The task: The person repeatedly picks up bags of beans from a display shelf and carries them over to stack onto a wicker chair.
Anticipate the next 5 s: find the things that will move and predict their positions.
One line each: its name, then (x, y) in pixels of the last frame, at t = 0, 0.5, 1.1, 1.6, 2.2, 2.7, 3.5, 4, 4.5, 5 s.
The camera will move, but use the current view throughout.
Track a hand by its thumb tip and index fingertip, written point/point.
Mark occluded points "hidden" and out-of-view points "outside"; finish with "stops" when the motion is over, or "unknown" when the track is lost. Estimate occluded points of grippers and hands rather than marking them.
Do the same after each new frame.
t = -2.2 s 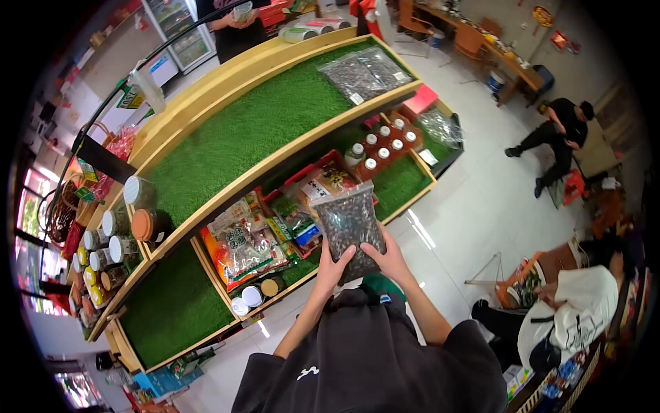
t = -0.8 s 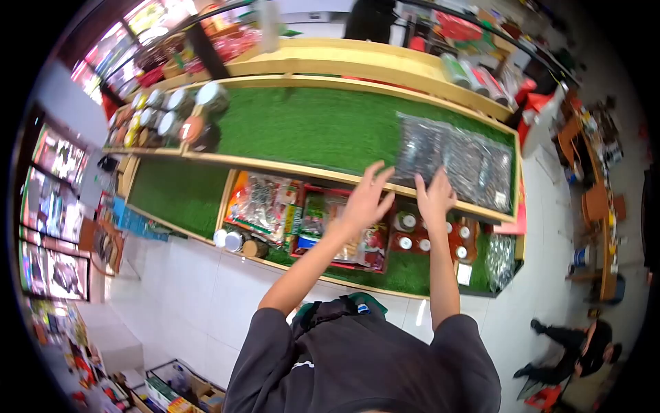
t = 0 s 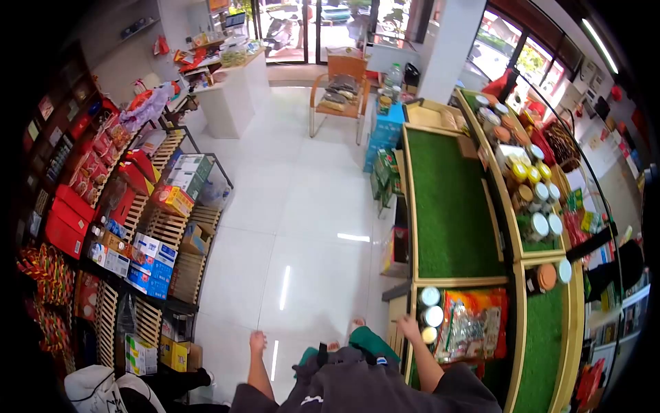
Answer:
clear zip bag of mottled brown beans: (348, 84) (348, 84) (348, 84) (348, 84) (348, 84) (348, 84) (347, 76) (344, 77) (304, 96) (313, 134)
left hand: (260, 330)/(261, 331) (284, 304)/(282, 311) (294, 190)/(289, 194) (279, 168)/(278, 174) (333, 89)/(331, 92) (339, 91)/(334, 93) (338, 75)/(342, 81) (341, 77)/(344, 82) (305, 90)/(313, 99) (316, 133)/(320, 143)
right hand: (400, 316)/(400, 319) (390, 295)/(391, 297) (370, 162)/(372, 163) (371, 177)/(371, 182) (355, 84)/(354, 87) (355, 98)/(357, 103) (346, 77)/(347, 79) (339, 76)/(348, 82) (300, 94)/(301, 106) (305, 127)/(302, 141)

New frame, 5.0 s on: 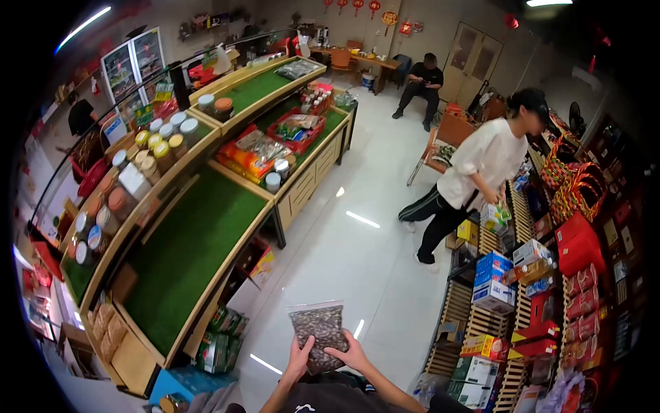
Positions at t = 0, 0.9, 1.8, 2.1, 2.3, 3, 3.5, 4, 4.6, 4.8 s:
clear zip bag of mottled brown beans: (319, 336) (366, 178) (335, 102) (325, 78) (312, 60) (306, 63) stops
left hand: (313, 338)/(310, 329) (363, 174)/(356, 173) (333, 100)/(325, 102) (326, 76)/(317, 77) (312, 59)/(304, 61) (308, 62)/(297, 64) (313, 59)/(304, 59) (330, 191)/(330, 197) (391, 207)/(391, 210) (360, 254)/(362, 254)
right hand: (328, 350)/(337, 330) (372, 184)/(373, 177) (340, 99)/(339, 99) (330, 75)/(328, 75) (318, 56)/(316, 58) (309, 58)/(309, 57) (310, 59)/(311, 55) (318, 149)/(310, 151) (297, 193)/(300, 190) (267, 245)/(270, 244)

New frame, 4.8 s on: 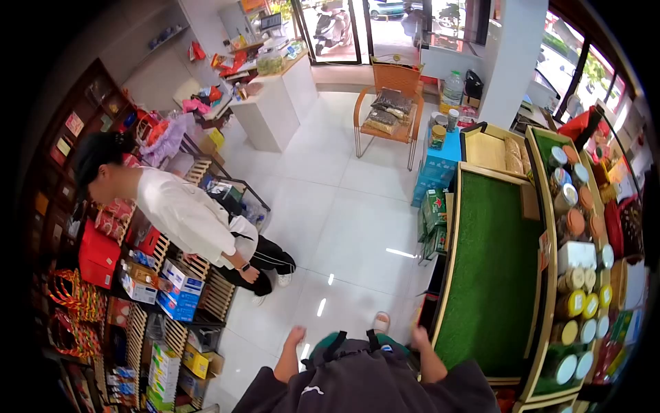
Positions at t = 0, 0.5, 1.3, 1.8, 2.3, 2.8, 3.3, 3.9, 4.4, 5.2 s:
clear zip bag of dark speckled beans: (385, 99) (385, 99) (385, 99) (385, 99) (388, 98) (386, 97) (389, 118) (343, 158) (377, 216) (323, 373)
left hand: (306, 328)/(304, 330) (334, 246)/(332, 247) (343, 144)/(341, 148) (367, 107)/(366, 110) (387, 98)/(378, 101) (385, 94)/(383, 104) (385, 115)/(387, 121) (347, 149)/(354, 165) (382, 210)/(383, 224) (329, 371)/(332, 373)
right hand: (414, 324)/(412, 327) (426, 232)/(429, 233) (408, 153)/(407, 159) (407, 122)/(405, 127) (392, 110)/(401, 113) (389, 97)/(391, 106) (382, 116)/(383, 128) (337, 144)/(336, 159) (366, 200)/(365, 219) (312, 360)/(313, 372)

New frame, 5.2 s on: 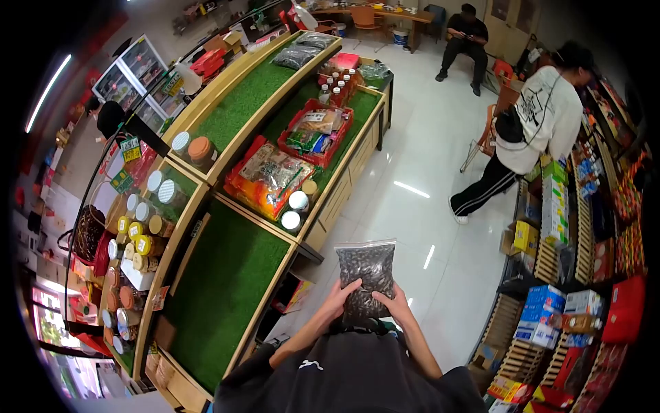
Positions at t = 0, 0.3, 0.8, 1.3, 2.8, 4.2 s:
clear zip bag of dark speckled beans: (366, 279) (380, 223) (360, 121) (323, 54) hidden hidden
left hand: (358, 281)/(359, 276) (373, 219)/(376, 222) (357, 122)/(359, 128) (322, 53)/(316, 58) (360, 187)/(356, 194) (363, 378)/(365, 377)
right hand: (375, 294)/(378, 277) (387, 235)/(389, 229) (372, 127)/(373, 126) (332, 55)/(328, 52) (306, 127)/(294, 124) (294, 287)/(295, 285)

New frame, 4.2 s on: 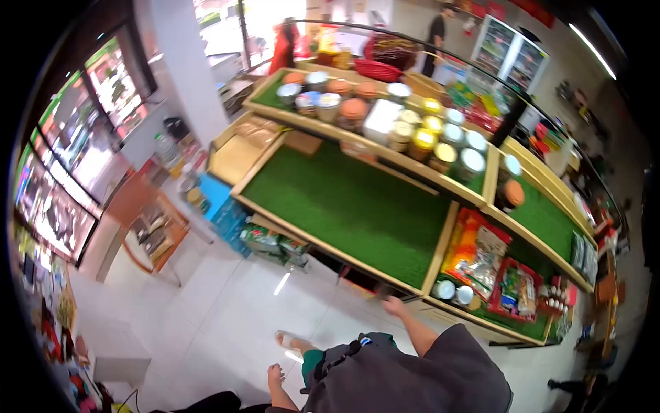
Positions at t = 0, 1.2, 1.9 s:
left hand: (278, 363)/(278, 364) (157, 287)/(158, 291) (149, 247)/(149, 248)
right hand: (380, 300)/(381, 299) (205, 251)/(211, 253) (148, 241)/(150, 249)

